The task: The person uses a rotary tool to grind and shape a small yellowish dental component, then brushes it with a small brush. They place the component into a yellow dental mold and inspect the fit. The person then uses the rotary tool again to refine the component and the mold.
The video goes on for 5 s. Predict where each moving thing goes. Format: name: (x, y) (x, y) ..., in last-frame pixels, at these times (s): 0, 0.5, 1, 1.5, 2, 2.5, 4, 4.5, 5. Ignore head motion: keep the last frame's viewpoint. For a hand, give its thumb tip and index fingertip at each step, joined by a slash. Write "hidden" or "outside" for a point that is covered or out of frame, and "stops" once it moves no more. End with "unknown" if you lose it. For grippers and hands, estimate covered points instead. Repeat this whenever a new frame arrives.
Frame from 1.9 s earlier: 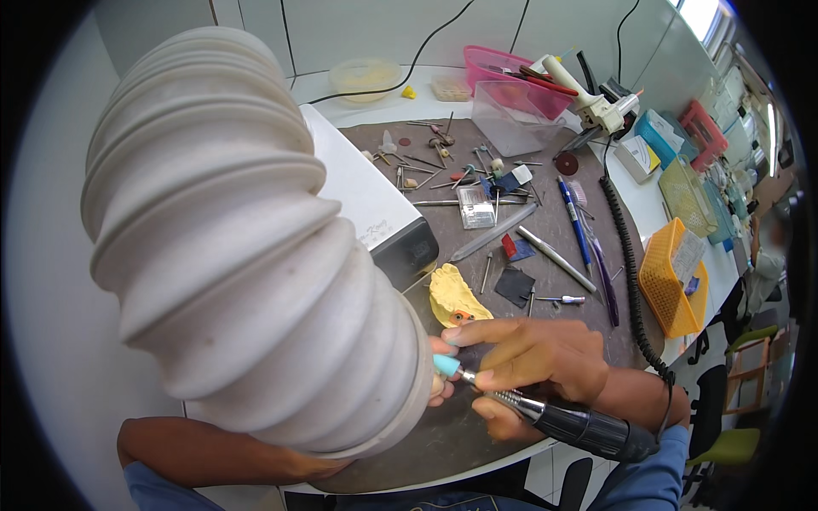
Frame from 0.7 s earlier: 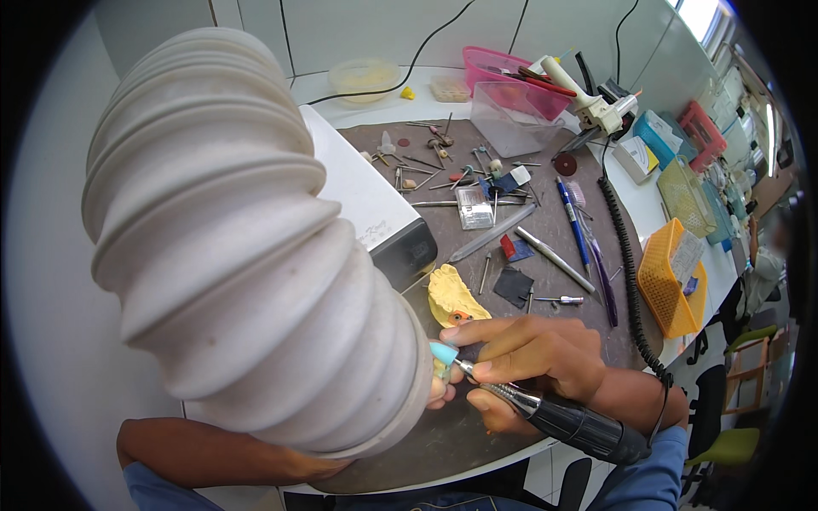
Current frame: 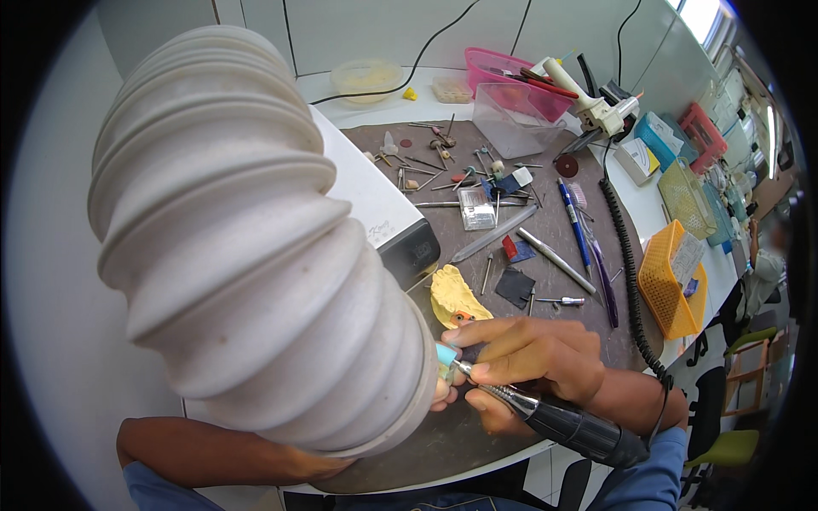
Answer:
black rotary handpiece with turquoise tip: (560, 423) (556, 414) (559, 418) (568, 419) (572, 419) (570, 421) (581, 416) (574, 414) (573, 416)
left hand: (418, 390)/(433, 362) (406, 385)/(416, 369) (412, 379)/(430, 357) stops
right hand: (458, 398)/(471, 374) (452, 392)/(468, 365) (462, 395)/(477, 372) (465, 396)/(479, 369) (470, 398)/(484, 371) (466, 403)/(481, 377) (479, 394)/(495, 362) (473, 393)/(487, 363) (473, 401)/(485, 374)

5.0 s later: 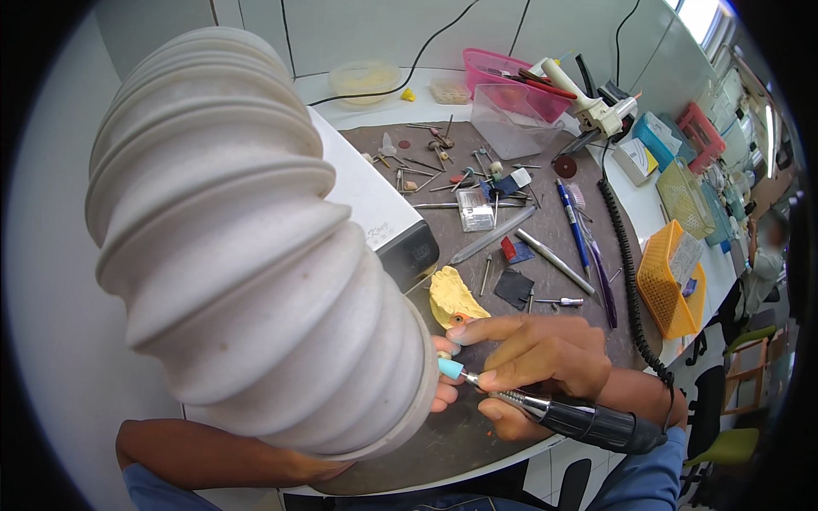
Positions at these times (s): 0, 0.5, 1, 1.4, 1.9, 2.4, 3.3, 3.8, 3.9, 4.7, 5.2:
black rotary handpiece with turquoise tip: (575, 420) (584, 425) (577, 420) (599, 417) (593, 414) (589, 424) (584, 427) (583, 429) (588, 426) (625, 258) (621, 263)
small yellowish dental bridge: (444, 356) (450, 369) (444, 366) (453, 367) (446, 368) (445, 372) (446, 374) (447, 373) (452, 370) (442, 373) (436, 364)
left hand: (407, 366)/(437, 351) (416, 369)/(442, 352) (407, 368)/(434, 352) (424, 380)/(441, 344) (419, 390)/(421, 357) (435, 393)/(435, 359) (432, 391)/(435, 362) (426, 391)/(429, 363) (438, 389)/(442, 358) (443, 391)/(446, 361) (434, 380)/(431, 348)
right hand: (475, 403)/(488, 376) (475, 403)/(490, 375) (476, 404)/(489, 376) (499, 401)/(504, 376) (497, 404)/(499, 380) (491, 411)/(504, 381) (479, 409)/(497, 385) (480, 407)/(493, 382) (483, 398)/(500, 373) (622, 289)/(631, 248) (616, 290)/(638, 247)

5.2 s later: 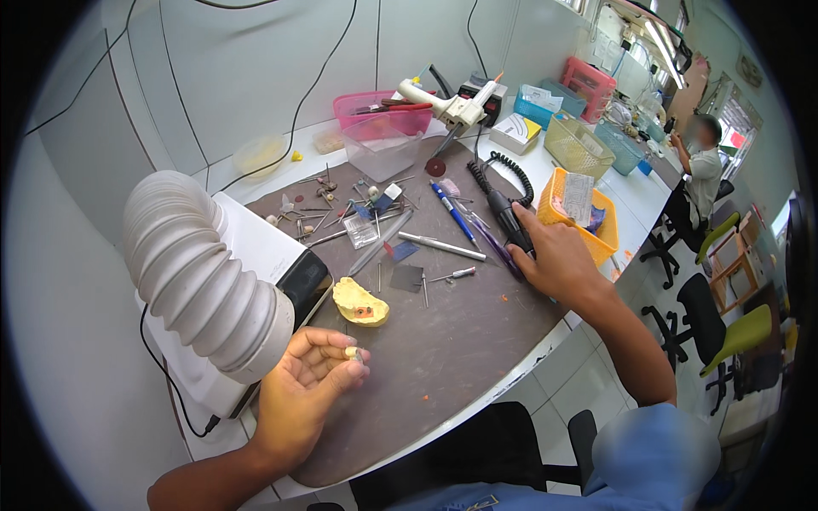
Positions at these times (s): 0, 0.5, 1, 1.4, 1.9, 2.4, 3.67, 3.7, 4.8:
translucent purple toothbrush: (479, 226) (479, 226) (466, 214) (469, 200) (375, 341) (402, 358) (481, 347) (482, 348) (414, 352)
left hand: (355, 365)/(348, 343) (349, 363)/(351, 341) (354, 358)/(360, 334) (349, 349)/(360, 328) (354, 356)/(364, 336) (352, 355)/(361, 333) (340, 488)/(315, 432) (337, 489)/(321, 437) (357, 367)/(350, 346)
right hand: (515, 251)/(524, 208) (516, 245)/(520, 207) (489, 234)/(482, 214) (505, 220)/(491, 203) (425, 365)/(386, 320) (465, 367)/(420, 330) (518, 353)/(495, 322) (518, 354)/(495, 323) (465, 369)/(431, 338)

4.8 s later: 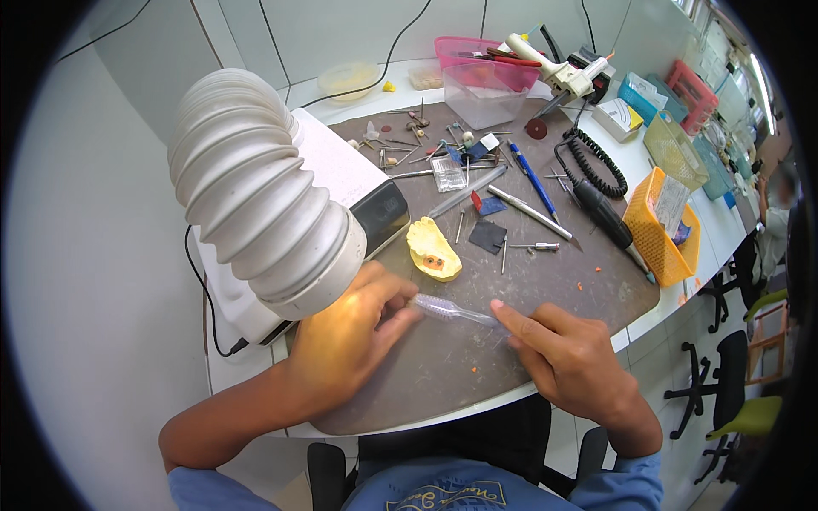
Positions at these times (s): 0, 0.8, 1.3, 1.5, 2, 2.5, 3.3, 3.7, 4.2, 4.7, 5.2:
small yellowish dental bridge: hidden (410, 296) (416, 303) (417, 304) (421, 305) (413, 300) (409, 300) (424, 317) (419, 319) (415, 312) (411, 306)
translucent purple toothbrush: (476, 317) (499, 306) (484, 311) (479, 314) (499, 298) (475, 302) (471, 298) (520, 292) (508, 307) (464, 333) (513, 320)
left hand: (410, 317)/(409, 294) (408, 301)/(415, 277) (409, 311)/(413, 296) (409, 312)/(413, 299) (411, 308)/(427, 283) (399, 297)/(419, 289) (397, 297)/(420, 294) (412, 321)/(427, 310) (413, 323)/(418, 302) (410, 325)/(417, 307) (407, 312)/(409, 292)
right hand: (519, 348)/(497, 306) (537, 334)/(521, 293) (545, 318)/(514, 286) (540, 319)/(507, 285) (542, 322)/(521, 280) (533, 323)/(509, 287) (534, 320)/(508, 283) (552, 316)/(549, 274) (542, 335)/(527, 294) (526, 358)/(496, 327) (551, 346)/(535, 309)

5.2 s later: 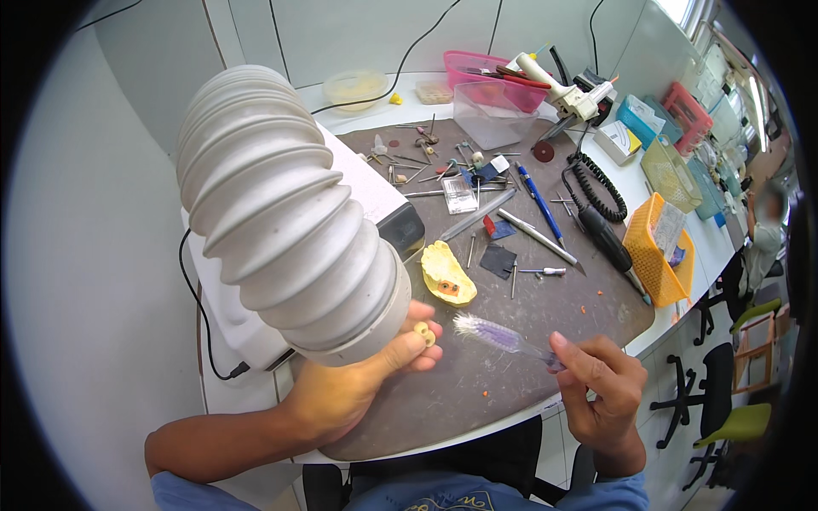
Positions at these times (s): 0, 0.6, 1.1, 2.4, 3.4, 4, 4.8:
small yellowish dental bridge: (424, 333) (419, 337) (426, 336) (435, 357) (440, 367) (415, 370) (557, 289)
translucent purple toothbrush: (533, 350) (541, 369) (507, 347) (566, 214) (570, 221) stops
left hand: (419, 339)/(420, 318) (415, 353)/(413, 328) (422, 351)/(425, 325) (432, 371)/(420, 332) (438, 379)/(425, 361) (401, 368)/(398, 363) (402, 329)/(437, 271)
right hand: (558, 369)/(548, 336) (556, 382)/(554, 354) (539, 372)/(528, 333) (570, 254)/(576, 259) (449, 382)/(459, 361) (438, 384)/(438, 363) (567, 288)/(566, 274)

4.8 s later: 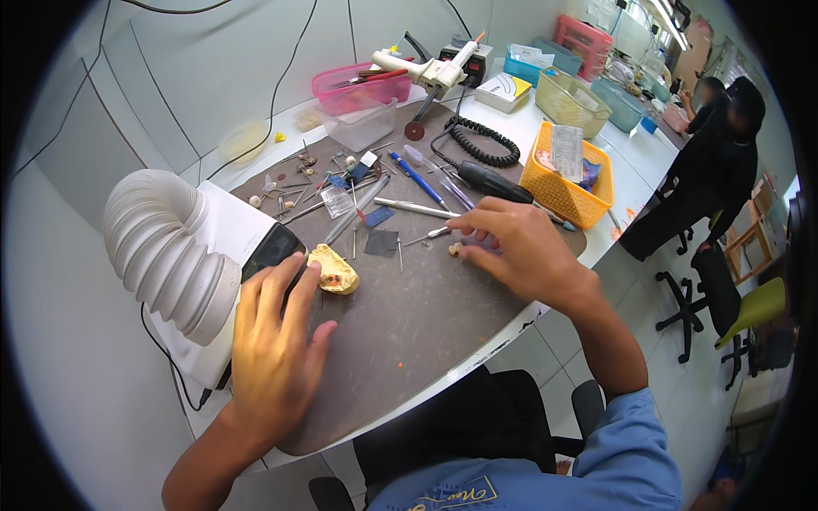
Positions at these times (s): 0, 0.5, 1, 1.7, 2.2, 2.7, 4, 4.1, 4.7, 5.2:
yellow dental mold: (334, 271) (334, 271) (334, 271) (334, 271) (334, 271) (356, 277) (341, 277) stops
tiny metal abutment: (426, 244) (416, 243) (351, 234) (339, 286) (343, 288) (358, 267) (355, 279) stops
left hand: (316, 328)/(315, 269) (314, 295)/(327, 262) (363, 300)/(353, 245) (342, 293)/(347, 291) (348, 304)/(346, 296) (356, 311)/(346, 262) (351, 297)/(327, 242) stops
right hand: (464, 245)/(460, 233) (430, 242)/(432, 238) (364, 228)/(360, 225) (353, 285)/(346, 276) (359, 290)/(358, 280) (377, 270)/(375, 256) (373, 284)/(370, 273) (373, 285)/(372, 272) (377, 286)/(372, 274) (370, 284)/(368, 273)

